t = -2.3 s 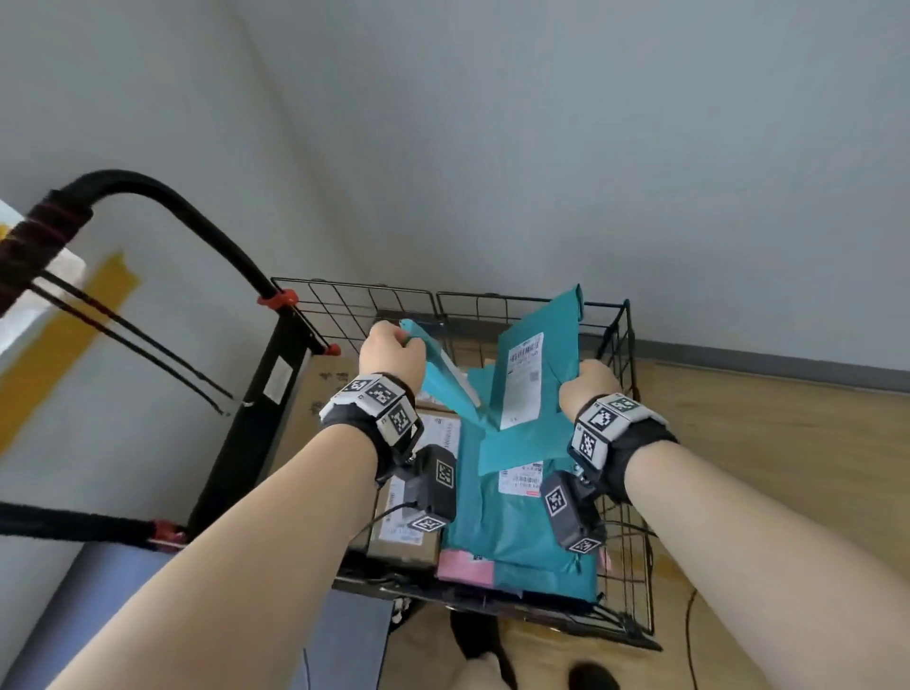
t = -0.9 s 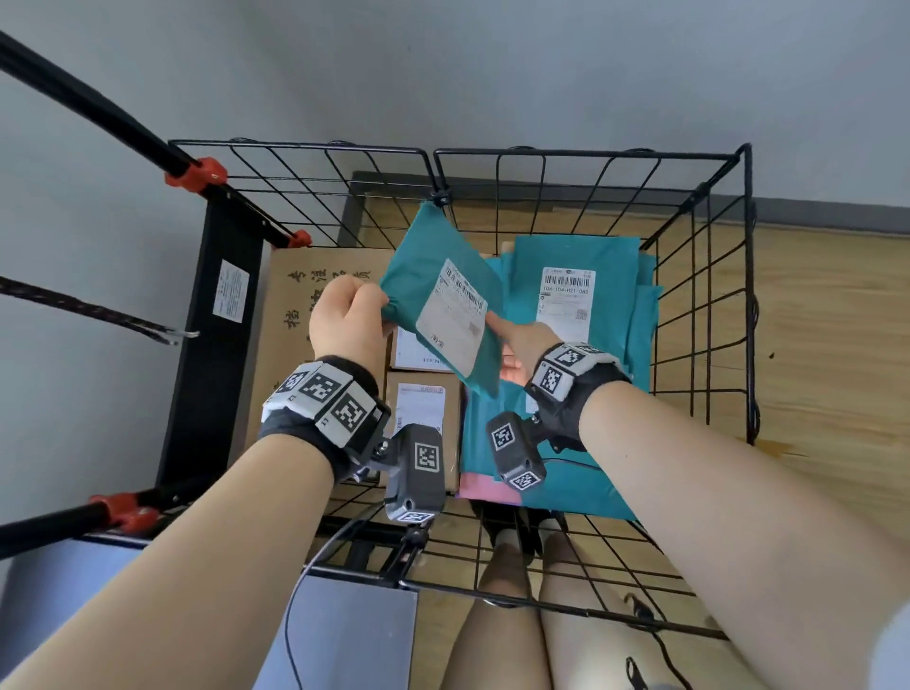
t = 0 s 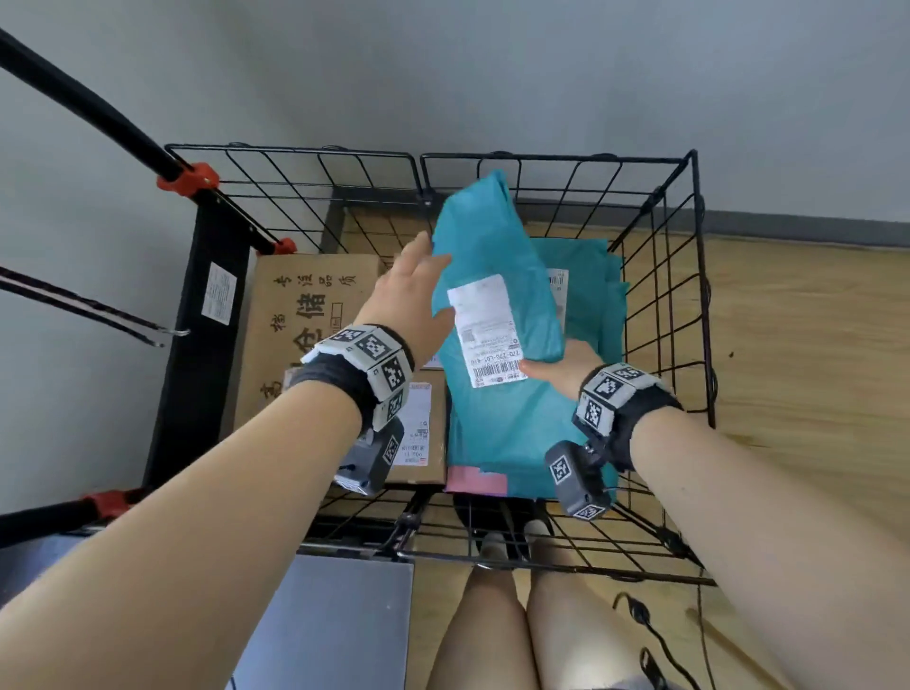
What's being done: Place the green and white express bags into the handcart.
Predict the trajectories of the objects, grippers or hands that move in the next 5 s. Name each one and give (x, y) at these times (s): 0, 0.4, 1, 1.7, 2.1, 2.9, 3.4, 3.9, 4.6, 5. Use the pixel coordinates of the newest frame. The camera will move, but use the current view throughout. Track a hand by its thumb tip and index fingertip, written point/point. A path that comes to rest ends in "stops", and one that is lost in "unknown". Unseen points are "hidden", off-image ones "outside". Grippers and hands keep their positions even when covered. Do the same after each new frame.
teal mailer bag: (495, 292) (553, 362) (549, 371) stops
left hand: (447, 305)/(447, 250) (487, 373)/(474, 348) (518, 383)/(532, 352) (505, 387)/(522, 356) (490, 361)/(489, 348) (410, 671)/(376, 600) unknown
right hand: (517, 364)/(529, 354) (581, 386)/(597, 400) (554, 411)/(553, 343) (573, 391)/(552, 346) (551, 368)/(555, 358) (486, 572)/(466, 534) outside unknown

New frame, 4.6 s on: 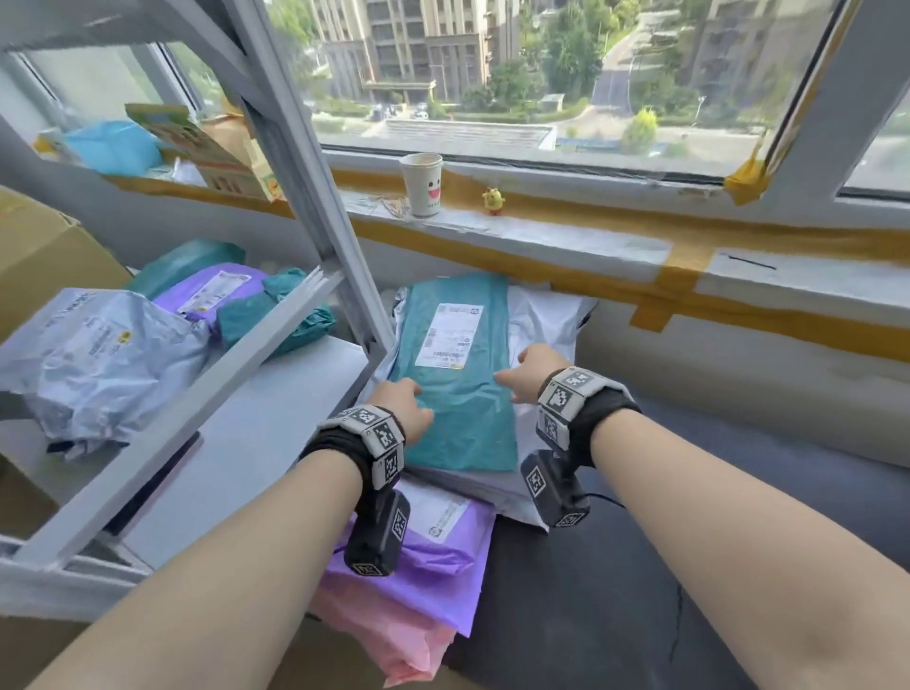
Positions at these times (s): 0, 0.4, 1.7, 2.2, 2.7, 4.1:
teal mailer bag: (455, 370) (456, 364) (561, 421) (774, 525) outside outside
white mailer bag: (535, 339) (535, 339) (496, 356) (631, 345) outside outside
left hand: (427, 404)/(415, 385) (423, 404)/(421, 403) (452, 396)/(451, 385) (623, 415)/(614, 374) outside unknown
right hand: (498, 376)/(513, 385) (476, 361)/(490, 363) (572, 429)/(601, 427) (827, 538)/(884, 554) outside unknown

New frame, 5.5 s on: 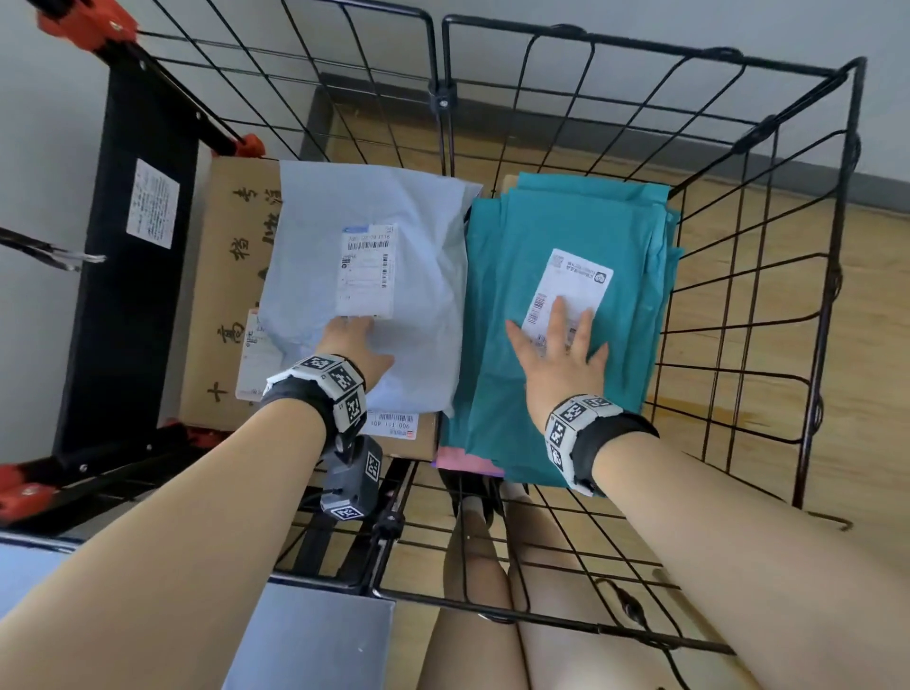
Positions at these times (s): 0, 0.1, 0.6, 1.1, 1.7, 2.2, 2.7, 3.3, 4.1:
white mailer bag: (370, 285) (370, 284) (381, 296) (382, 306) stops
left hand: (387, 355)/(366, 321) (388, 353)/(370, 321) (363, 352)/(377, 335) (366, 365)/(393, 321) (352, 345)/(348, 310) (268, 385)/(262, 325) outside unknown
right hand: (550, 377)/(512, 318) (542, 384)/(518, 321) (445, 360)/(433, 296) (435, 364)/(405, 312) (425, 373)/(425, 322) (392, 374)/(411, 366) outside outside outside

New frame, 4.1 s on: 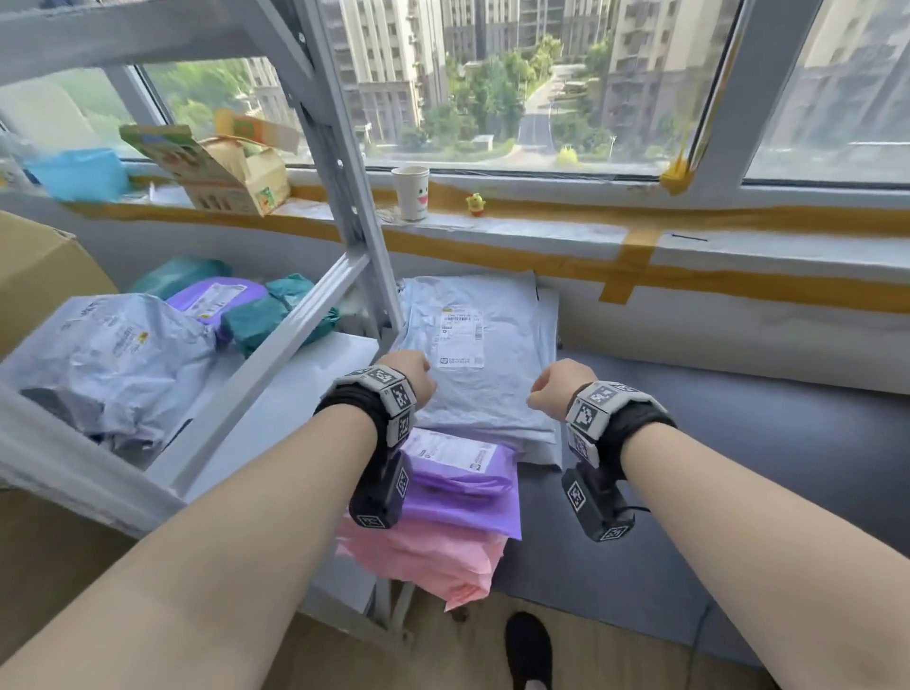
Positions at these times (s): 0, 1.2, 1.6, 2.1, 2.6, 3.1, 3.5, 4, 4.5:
white mailer bag: (469, 356) (504, 361) (616, 351) (900, 430) outside outside outside outside outside
left hand: (429, 377)/(422, 368) (438, 322)/(435, 327) (524, 331)/(517, 326) (865, 405)/(828, 394) outside outside outside outside outside
right hand: (535, 396)/(537, 398) (559, 342)/(559, 344) (685, 395)/(682, 397) outside outside outside outside outside outside

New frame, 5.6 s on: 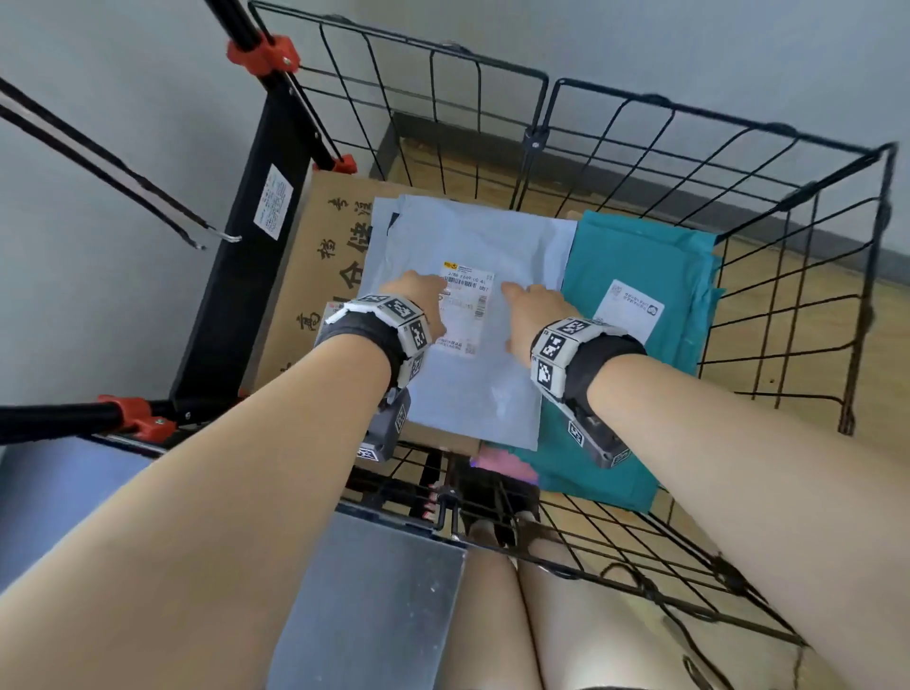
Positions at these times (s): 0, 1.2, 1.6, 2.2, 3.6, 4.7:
left hand: (436, 322)/(435, 290) outside unknown
right hand: (516, 338)/(510, 292) outside unknown

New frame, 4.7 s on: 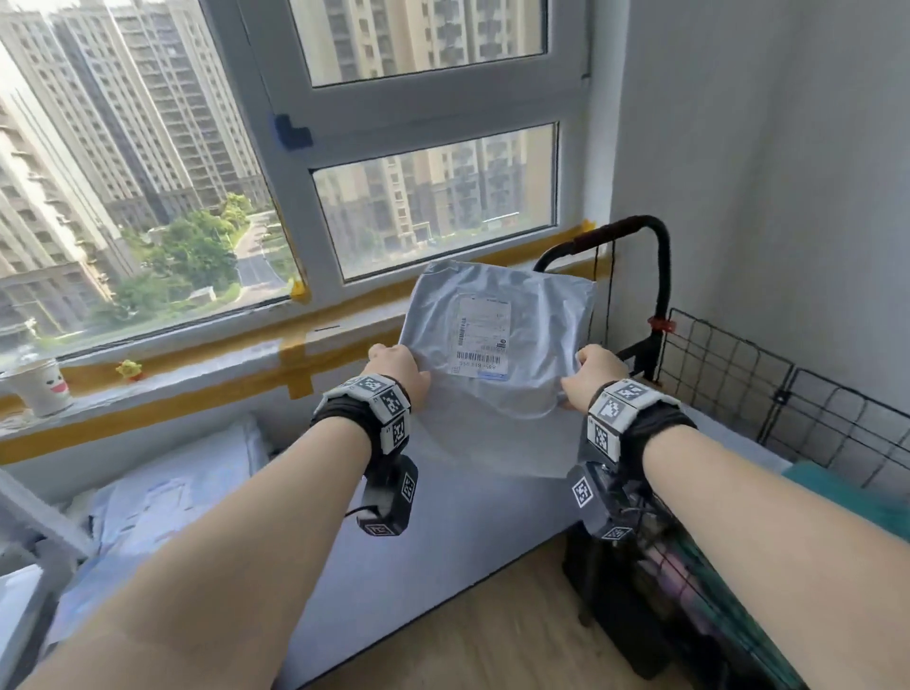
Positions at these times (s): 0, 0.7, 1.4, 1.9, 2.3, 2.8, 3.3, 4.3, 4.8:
white mailer bag: (493, 367) (756, 371) (737, 418) (714, 449) (718, 458) (695, 463) stops
left hand: (420, 369)/(402, 366) (682, 348)/(662, 342) (689, 380)/(672, 382) (670, 414)/(659, 419) (669, 436)/(655, 433) (685, 458)/(687, 456) (690, 448)/(688, 445) (693, 382)/(680, 382) (596, 400)/(578, 397)
right hand: (565, 383)/(569, 373) (832, 411)/(852, 400) (792, 457)/(804, 448) (756, 481)/(767, 484) (766, 497)/(786, 496) (720, 498)/(728, 471) (732, 487)/(738, 466) (748, 408)/(749, 406) (657, 396)/(650, 397)

